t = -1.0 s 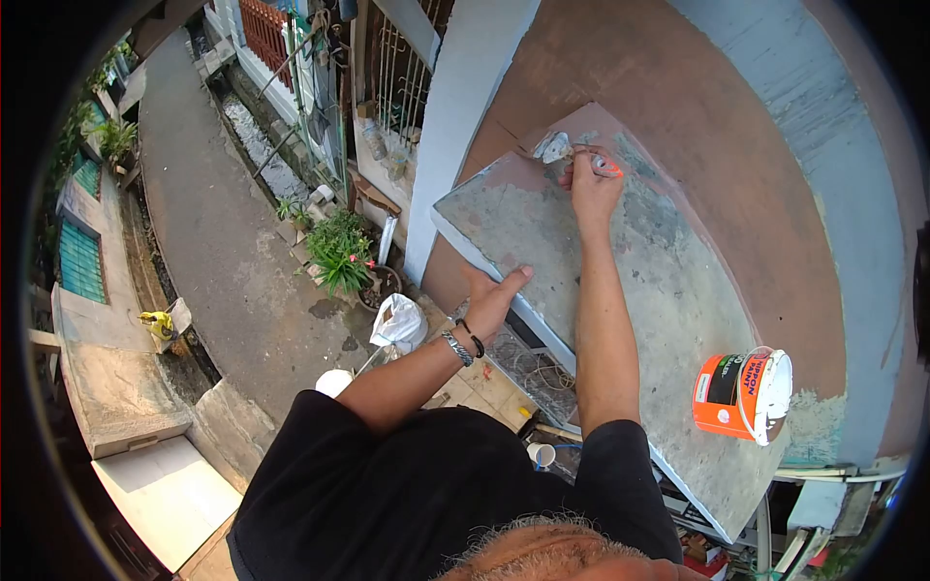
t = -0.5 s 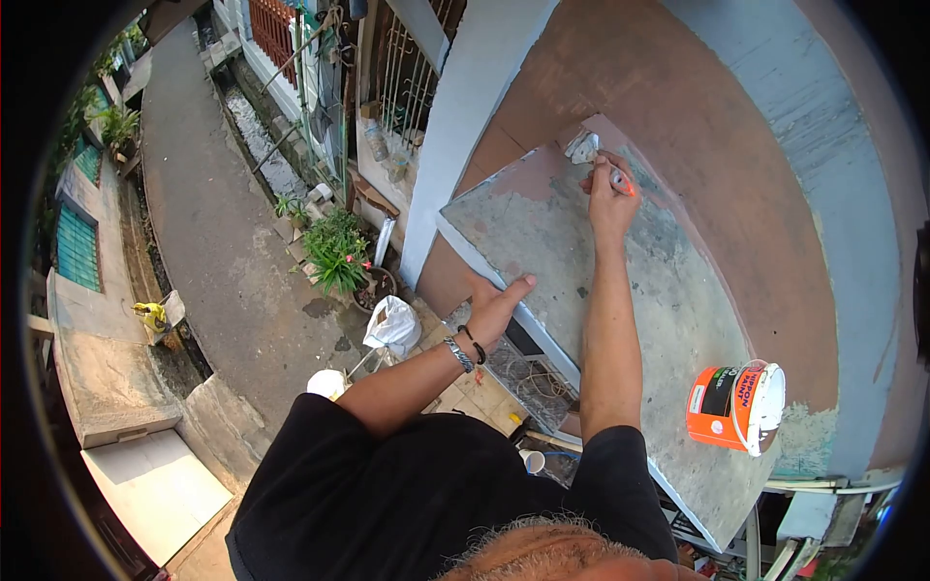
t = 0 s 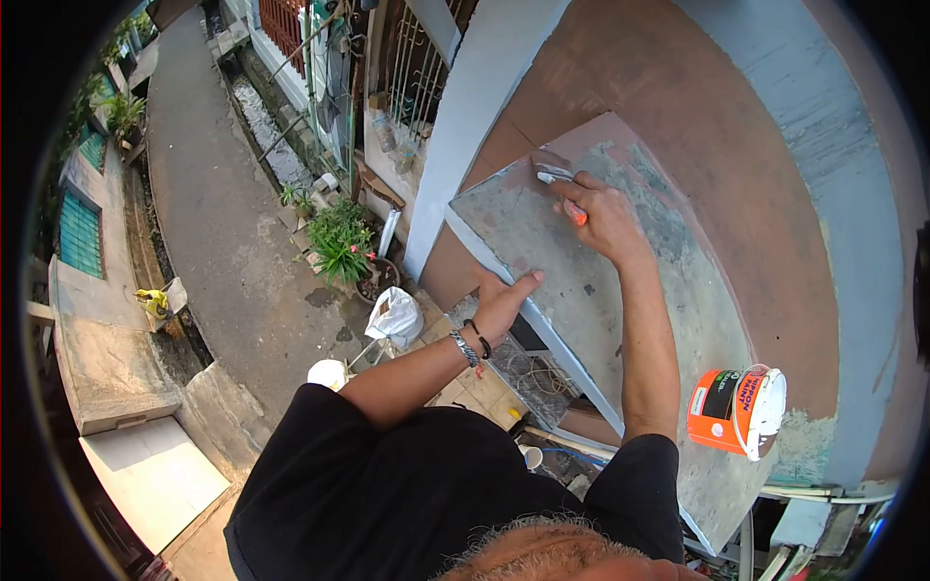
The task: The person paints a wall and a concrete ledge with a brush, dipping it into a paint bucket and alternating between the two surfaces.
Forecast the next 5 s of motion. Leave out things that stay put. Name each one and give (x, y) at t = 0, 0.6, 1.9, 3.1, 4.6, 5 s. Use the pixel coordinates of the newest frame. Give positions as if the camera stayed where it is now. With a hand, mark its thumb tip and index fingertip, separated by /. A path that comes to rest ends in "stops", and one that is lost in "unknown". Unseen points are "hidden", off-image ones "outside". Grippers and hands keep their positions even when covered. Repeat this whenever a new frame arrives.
paintbrush with orange-tipped handle: (559, 184) (559, 212) (594, 182) (515, 216) (685, 240) (800, 436)
right hand: (562, 206)/(557, 188) (583, 211)/(571, 207) (610, 184)/(601, 187) (532, 217)/(526, 218) (698, 237)/(691, 240) (816, 431)/(808, 437)

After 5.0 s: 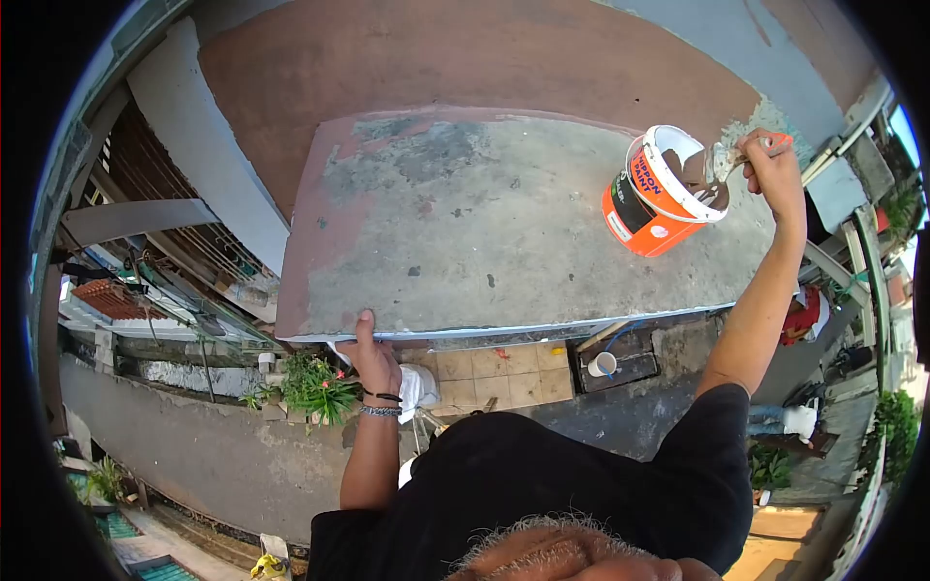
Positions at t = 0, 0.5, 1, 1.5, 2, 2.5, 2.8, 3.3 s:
paintbrush with orange-tipped handle: (731, 158) (694, 171) (723, 194) (730, 209) (727, 190) (392, 249) (454, 220) (446, 200)
right hand: (740, 138)/(740, 151) (693, 181)/(691, 180) (733, 216)/(734, 198) (736, 240)/(740, 223) (731, 227)/(742, 205) (420, 244)/(413, 236) (482, 215)/(473, 209) (470, 205)/(462, 193)

